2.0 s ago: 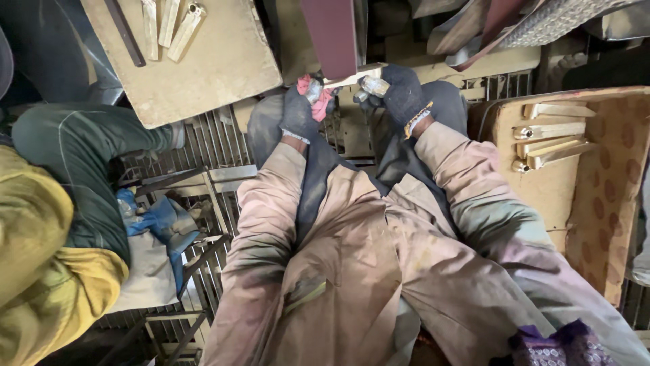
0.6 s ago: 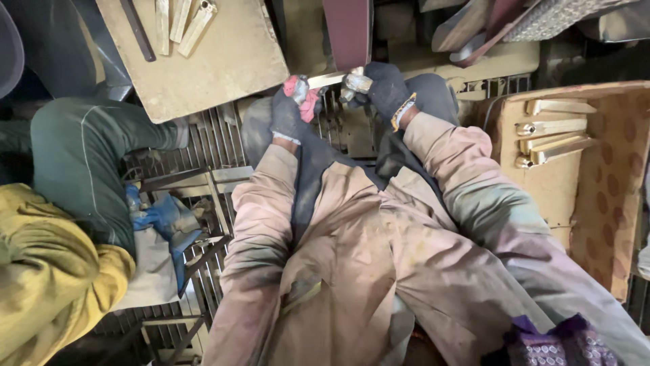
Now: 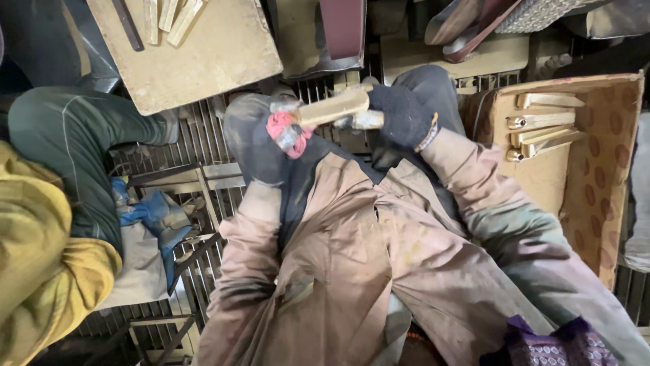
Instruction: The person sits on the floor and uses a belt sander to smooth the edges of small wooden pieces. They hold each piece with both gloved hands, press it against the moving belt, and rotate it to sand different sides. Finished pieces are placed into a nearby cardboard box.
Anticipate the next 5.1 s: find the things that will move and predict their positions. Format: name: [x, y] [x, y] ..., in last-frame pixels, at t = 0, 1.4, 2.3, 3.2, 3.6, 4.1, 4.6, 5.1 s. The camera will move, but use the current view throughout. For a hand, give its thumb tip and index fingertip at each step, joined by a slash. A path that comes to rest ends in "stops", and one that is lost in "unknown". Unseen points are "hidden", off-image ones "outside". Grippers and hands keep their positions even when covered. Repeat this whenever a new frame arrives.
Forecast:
pale gold handle piece: [332, 108] [328, 68] [332, 69] [343, 69] [343, 68] [344, 69] [357, 99] [370, 115]
left hand: [292, 119]/[294, 120] [291, 75]/[295, 77] [304, 79]/[301, 79] [299, 71]/[307, 74] [303, 68]/[308, 72] [312, 78]/[310, 77] [312, 108]/[322, 112] [322, 125]/[332, 130]
right hand: [357, 120]/[346, 101] [345, 72]/[345, 77] [348, 68]/[347, 70] [354, 71]/[352, 69] [355, 69]/[353, 66] [357, 73]/[354, 68] [371, 114]/[367, 104] [386, 118]/[389, 107]

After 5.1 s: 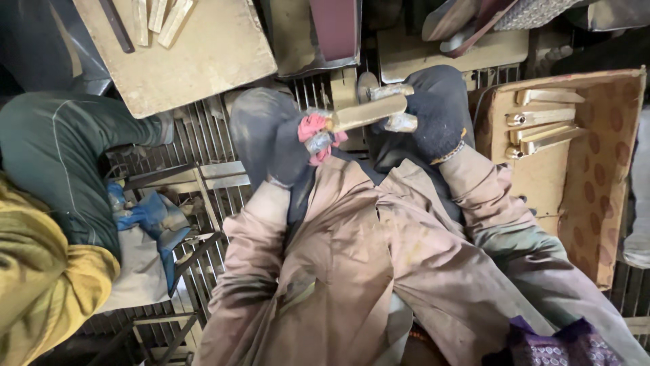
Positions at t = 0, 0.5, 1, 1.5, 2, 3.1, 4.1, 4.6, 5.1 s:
pale gold handle piece: [368, 112] [355, 62] [355, 62] [350, 61] [346, 62] [359, 97] [372, 130] [380, 132] [376, 136]
left hand: [319, 124]/[329, 129] [320, 72]/[324, 71] [322, 74]/[323, 65] [315, 79]/[316, 69] [314, 94]/[313, 75] [317, 115]/[326, 126] [347, 166]/[350, 165] [347, 167]/[352, 167] [335, 164]/[336, 160]
right hand: [384, 114]/[386, 103] [374, 62]/[371, 58] [370, 52]/[366, 56] [365, 56]/[361, 56] [363, 60]/[359, 58] [378, 97]/[386, 84] [396, 114]/[392, 100] [405, 124]/[385, 96] [403, 132]/[391, 106]

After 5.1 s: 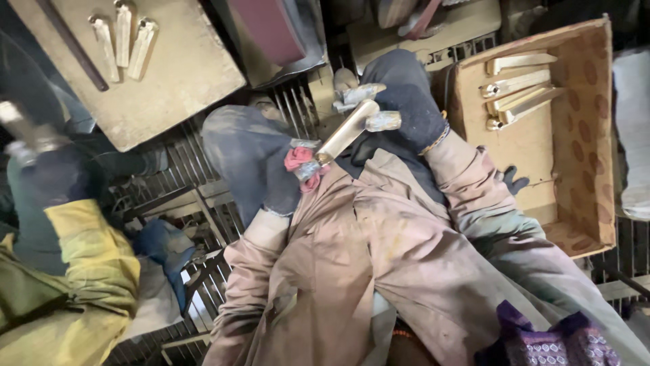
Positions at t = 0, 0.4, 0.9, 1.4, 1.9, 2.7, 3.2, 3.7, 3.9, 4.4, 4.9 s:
pale gold handle piece: [347, 131] [472, 101] [537, 69] [528, 61] stops
pale gold handle piece: [141, 49] [141, 49] [141, 49] [141, 49] [132, 47] [162, 69] [163, 96] [161, 104] [177, 111] [314, 133] [323, 130]
left hand: [316, 164]/[316, 160] [309, 152]/[312, 148] [308, 147]/[312, 146] [224, 130]/[228, 128] [130, 79]/[122, 74] [161, 91]/[161, 90] [152, 130]/[153, 125] [151, 123]/[151, 125] [157, 139]/[165, 137] [260, 143]/[269, 139] [287, 146]/[291, 132]
right hand: [368, 124]/[353, 100] [511, 98]/[506, 73] [496, 88]/[490, 67] [358, 97]/[345, 85] [353, 94]/[343, 81] [343, 85]/[332, 72] [337, 83]/[330, 78] [336, 85]/[331, 78] [342, 86]/[335, 75] [326, 144]/[309, 120] [345, 126]/[331, 116]

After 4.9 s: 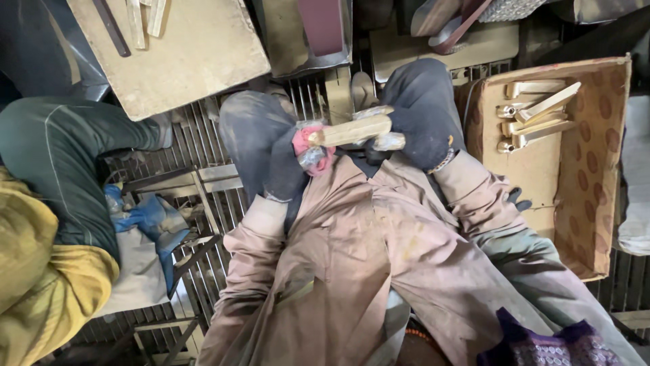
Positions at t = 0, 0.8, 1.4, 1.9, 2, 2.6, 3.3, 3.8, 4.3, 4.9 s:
pale gold handle piece: [351, 131] [316, 65] [314, 62] [316, 61] [317, 61] [323, 57] [334, 53] [326, 54] [335, 110] [331, 110]
left hand: [314, 141]/[320, 128] [280, 76]/[286, 74] [277, 72]/[283, 71] [279, 70]/[285, 67] [284, 70]/[287, 66] [286, 66]/[291, 61] [303, 70]/[303, 59] [295, 67]/[296, 61] [296, 118]/[309, 116] [286, 118]/[299, 115]
right hand: [381, 128]/[365, 118] [334, 59]/[330, 63] [330, 55]/[335, 66] [331, 55]/[334, 65] [333, 56]/[337, 66] [338, 51]/[335, 54] [346, 52]/[344, 54] [343, 51]/[338, 54] [361, 121]/[351, 102] [359, 121]/[348, 101]

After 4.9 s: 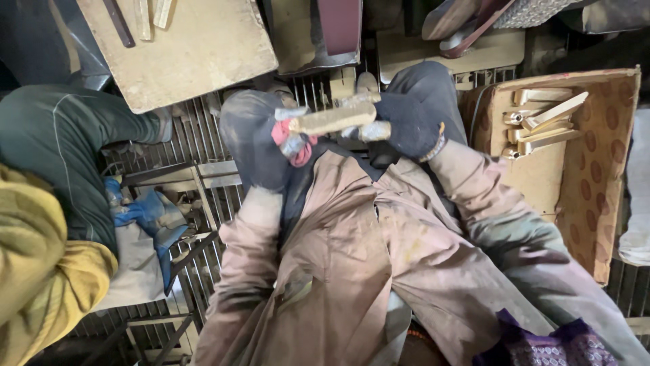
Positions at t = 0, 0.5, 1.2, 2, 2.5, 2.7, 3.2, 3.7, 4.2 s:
pale gold handle piece: [334, 119] [319, 68] [321, 65] [321, 63] [325, 61] [325, 60] [328, 58] [337, 61] [338, 55]
left hand: [288, 124]/[301, 121] [287, 73]/[287, 68] [283, 68]/[294, 69] [293, 68]/[292, 68] [297, 69]/[298, 68] [293, 68]/[297, 64] [298, 68]/[302, 68] [306, 70]/[304, 62] [305, 67]/[305, 60]
right hand: [362, 132]/[352, 111] [337, 70]/[334, 72] [334, 64]/[336, 68] [336, 61]/[336, 65] [340, 62]/[339, 62] [341, 60]/[340, 63] [342, 59]/[343, 62] [351, 61]/[348, 59] [353, 59]/[350, 58]

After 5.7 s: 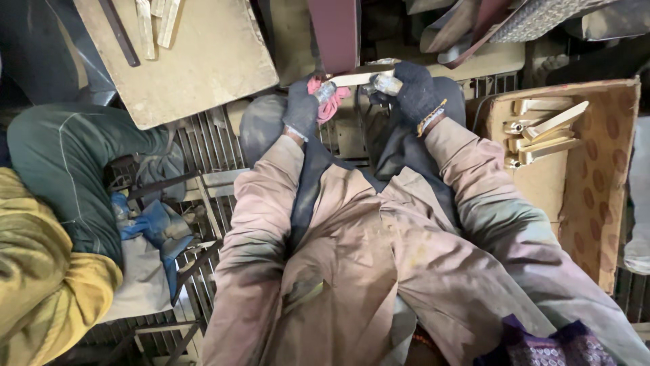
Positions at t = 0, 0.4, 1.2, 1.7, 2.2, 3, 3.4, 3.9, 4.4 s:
pale gold handle piece: [361, 77] [361, 74] [358, 77] [355, 76] [352, 78] [384, 139] [391, 156] [370, 91] [360, 67]
left hand: [329, 83]/[329, 82] [330, 85]/[331, 77] [328, 91]/[329, 80] [322, 89]/[322, 84] [319, 92]/[321, 85] [356, 174]/[358, 169] [360, 188]/[363, 174] [327, 103]/[333, 100] [329, 78]/[331, 77]
right hand: [380, 73]/[376, 70] [380, 72]/[376, 71] [374, 71]/[369, 67] [369, 72]/[365, 68] [368, 76]/[365, 64] [406, 141]/[393, 112] [423, 165]/[406, 135] [396, 100]/[397, 85] [383, 61]/[376, 58]

